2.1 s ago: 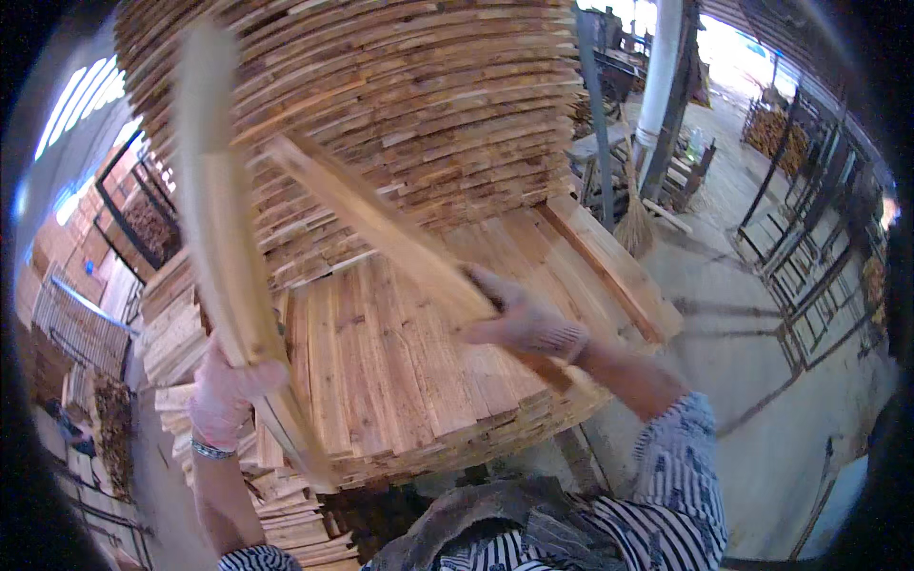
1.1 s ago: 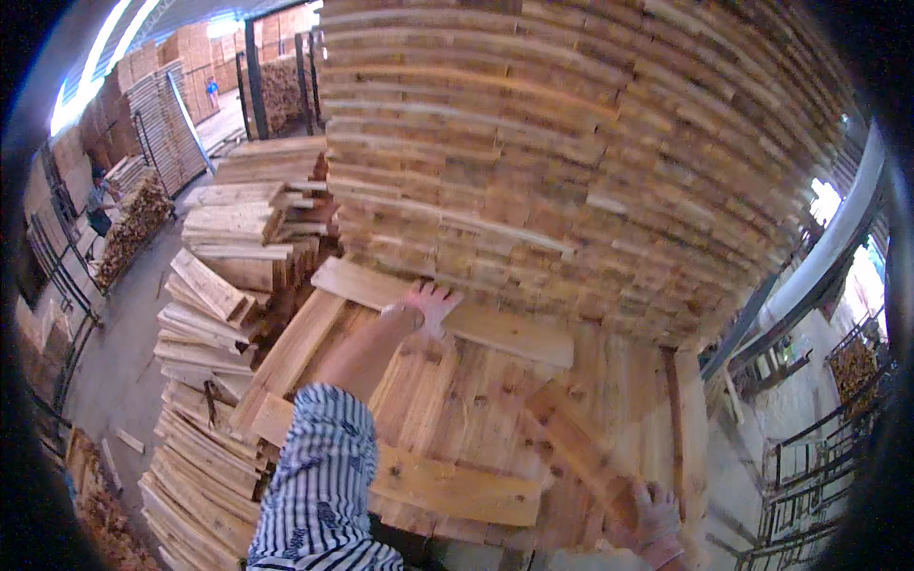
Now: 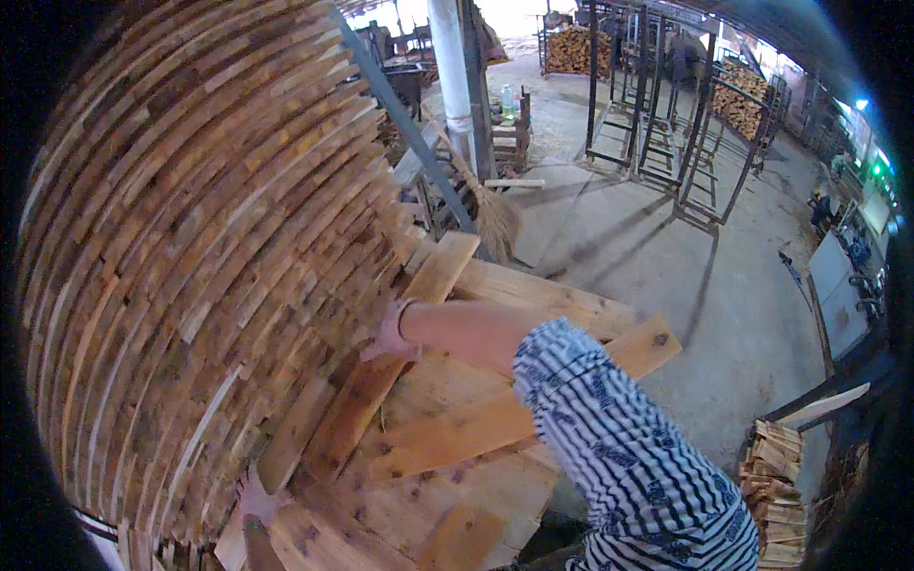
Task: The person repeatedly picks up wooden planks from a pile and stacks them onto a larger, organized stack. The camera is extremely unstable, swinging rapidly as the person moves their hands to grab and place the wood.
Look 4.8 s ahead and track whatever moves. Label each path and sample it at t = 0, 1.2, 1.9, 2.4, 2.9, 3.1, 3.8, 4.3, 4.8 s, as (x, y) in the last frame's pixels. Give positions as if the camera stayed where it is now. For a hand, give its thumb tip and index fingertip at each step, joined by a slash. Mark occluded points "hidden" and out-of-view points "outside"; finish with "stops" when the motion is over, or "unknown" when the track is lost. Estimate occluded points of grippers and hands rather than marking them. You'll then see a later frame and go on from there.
pale wooden plank: (278, 457) (261, 476) stops
golden wooden plank: (454, 545) outside outside outside outside outside hidden hidden hidden
orange knotty wooden plank: (521, 414) (492, 393) (502, 442) (527, 441) (539, 436) (536, 450) hidden hidden hidden
left hand: (289, 499)/(246, 462) outside/(409, 570) outside outside outside outside/(382, 567) outside outside outside
right hand: (413, 359)/(365, 359) (557, 407)/(517, 370) (601, 426)/(546, 415) (569, 469)/(524, 485) (592, 430)/(543, 437) (594, 442)/(542, 439) outside outside outside

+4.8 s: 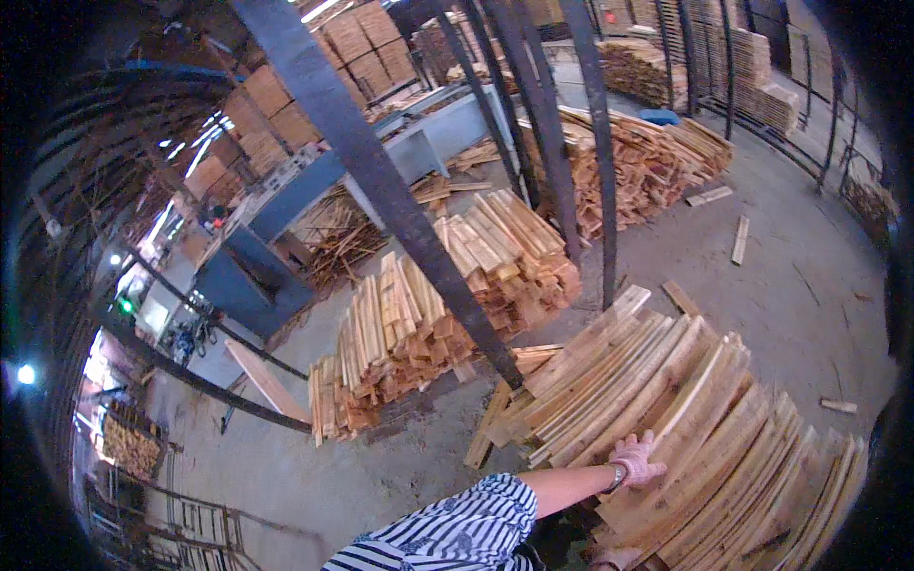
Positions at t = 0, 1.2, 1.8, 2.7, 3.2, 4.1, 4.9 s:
bundle of wooden planks: (671, 443) (694, 437) (697, 438) (606, 513) (607, 526) hidden hidden
left hand: (662, 470)/(647, 431) (649, 472)/(631, 437) (650, 474)/(638, 436) (556, 490)/(562, 509) (543, 480)/(560, 498) unknown
right hand: (643, 538)/(635, 524) (651, 478)/(682, 501) (646, 486)/(685, 507) (558, 562)/(582, 568) (567, 552)/(594, 555) unknown

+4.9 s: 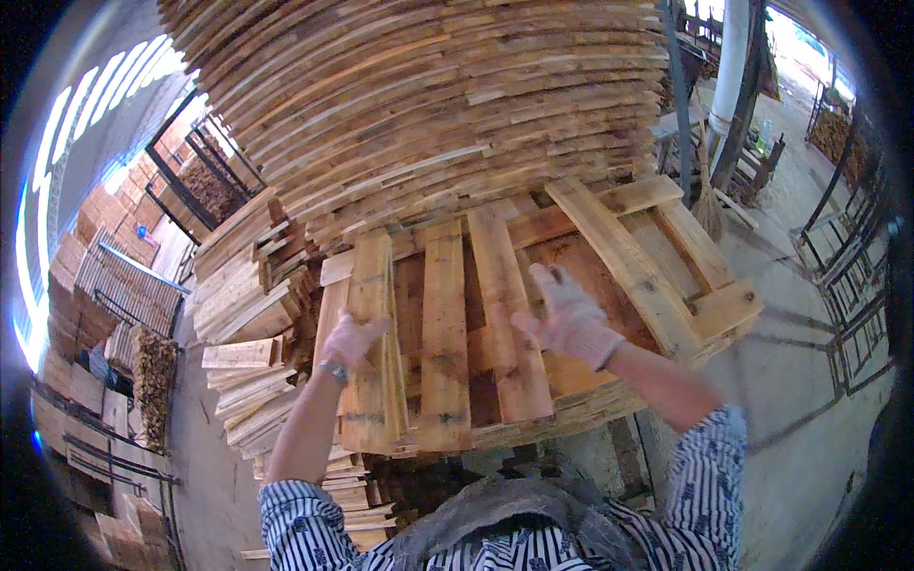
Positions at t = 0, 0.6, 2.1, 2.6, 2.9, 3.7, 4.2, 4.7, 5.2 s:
bundle of wooden planks: (457, 321) (421, 332) (413, 335) (425, 334) (445, 327) (402, 334) (449, 319) (440, 324) (436, 324)
left hand: (385, 329)/(353, 318) (357, 337)/(323, 322) (343, 332)/(312, 316) (338, 329)/(317, 316) (343, 329)/(318, 317) (380, 299)/(391, 285) (351, 349)/(329, 345) (340, 345)/(324, 346) (337, 347)/(320, 349)
right hand: (525, 320)/(542, 265) (454, 319)/(484, 274) (613, 280)/(633, 241) (492, 318)/(511, 277) (520, 295)/(538, 260) (450, 310)/(457, 282) (547, 284)/(569, 265) (542, 297)/(569, 268) (529, 277)/(557, 252)

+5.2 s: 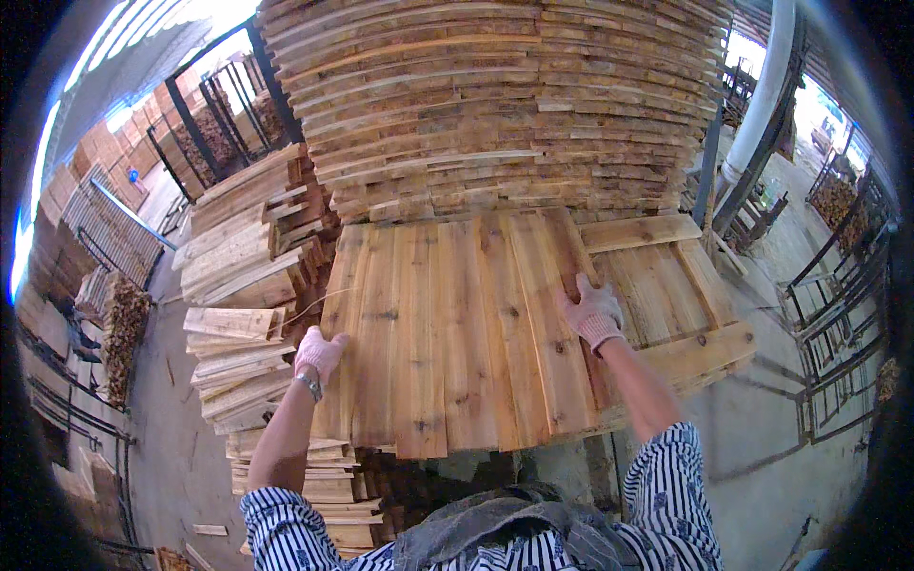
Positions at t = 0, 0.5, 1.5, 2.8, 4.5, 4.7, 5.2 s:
bundle of wooden planks: (457, 328) (456, 334) (439, 340) stops
bundle of wooden planks: hidden hidden hidden (332, 544) (402, 556) (359, 567) (339, 422)
left hand: (345, 337)/(323, 336) (345, 316)/(324, 305) (458, 442)/(434, 397) (386, 558)/outside outside outside (293, 481)/(310, 446)
right hand: (559, 295)/(586, 274) (559, 288)/(581, 266) (581, 397)/(583, 364) (420, 542)/(388, 516) (423, 562)/(425, 540) (400, 570)/(394, 547) (393, 466)/(391, 425)

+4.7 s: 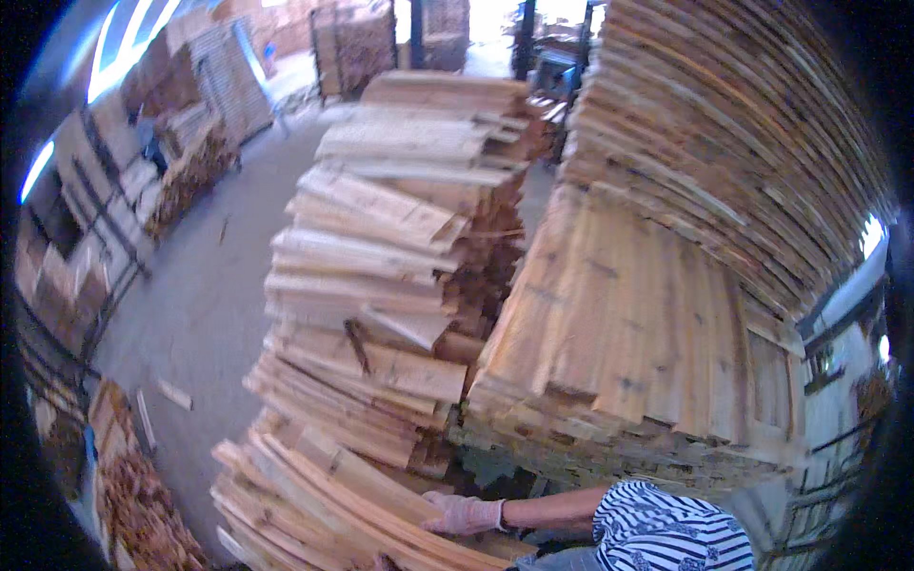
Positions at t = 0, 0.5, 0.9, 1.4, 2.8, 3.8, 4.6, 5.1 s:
bundle of wooden planks: (364, 507) (520, 336) (685, 357) (660, 352) (643, 351) (631, 339) (714, 367) (626, 347)
left hand: (381, 564)/(384, 541) (438, 377)/(457, 349) (646, 303)/(631, 304) (622, 330)/(583, 301) (642, 321)/(627, 324) (630, 310)/(618, 308) (752, 329)/(744, 324) (636, 334)/(624, 290)
right hand: (420, 528)/(418, 501) (551, 403)/(559, 363) (747, 368)/(749, 359) (717, 374)/(733, 361) (665, 319)/(673, 321) (750, 381)/(755, 365) (746, 359)/(735, 327) (776, 391)/(782, 382)

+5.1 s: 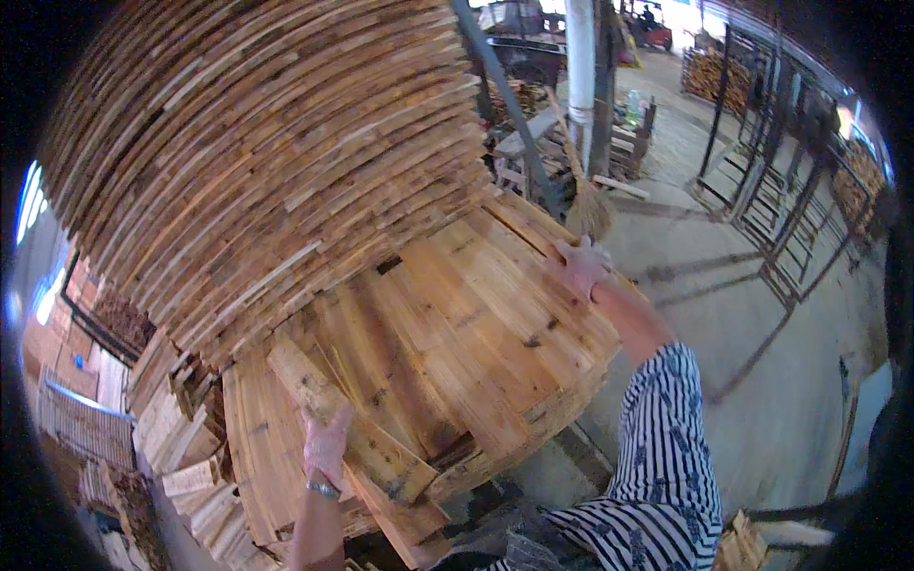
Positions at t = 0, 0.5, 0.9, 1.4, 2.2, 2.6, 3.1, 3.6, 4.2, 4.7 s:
bundle of wooden planks: (357, 428) (355, 439) (369, 445) (395, 430) (541, 388) (554, 386) (503, 346) (457, 363) (456, 368) (483, 370)
yellowish knotty wooden plank: (340, 414) (324, 427) (290, 462) (289, 463) (293, 471) (257, 502) (324, 522) (195, 456) (297, 347) (294, 340)
tan wooden plank: hidden hidden hidden hidden hidden hidden hidden (455, 358) (453, 365) (460, 281)
left hand: (347, 419)/(316, 395) (333, 400)/(299, 396) (306, 458)/(265, 445) (304, 450)/(268, 439) (300, 456)/(265, 441) (246, 504)/(228, 488) (305, 517)/(312, 513) (233, 492)/(188, 469) (318, 360)/(297, 326) (306, 360)/(286, 328)
right hand: (556, 266)/(560, 245) (496, 328)/(489, 300) (337, 445)/(334, 392) (357, 411)/(376, 357) (565, 368)/(585, 359) (561, 362)/(595, 337) (501, 369)/(512, 306) (481, 389)/(447, 356) (492, 400)/(460, 366) (470, 314)/(436, 284)

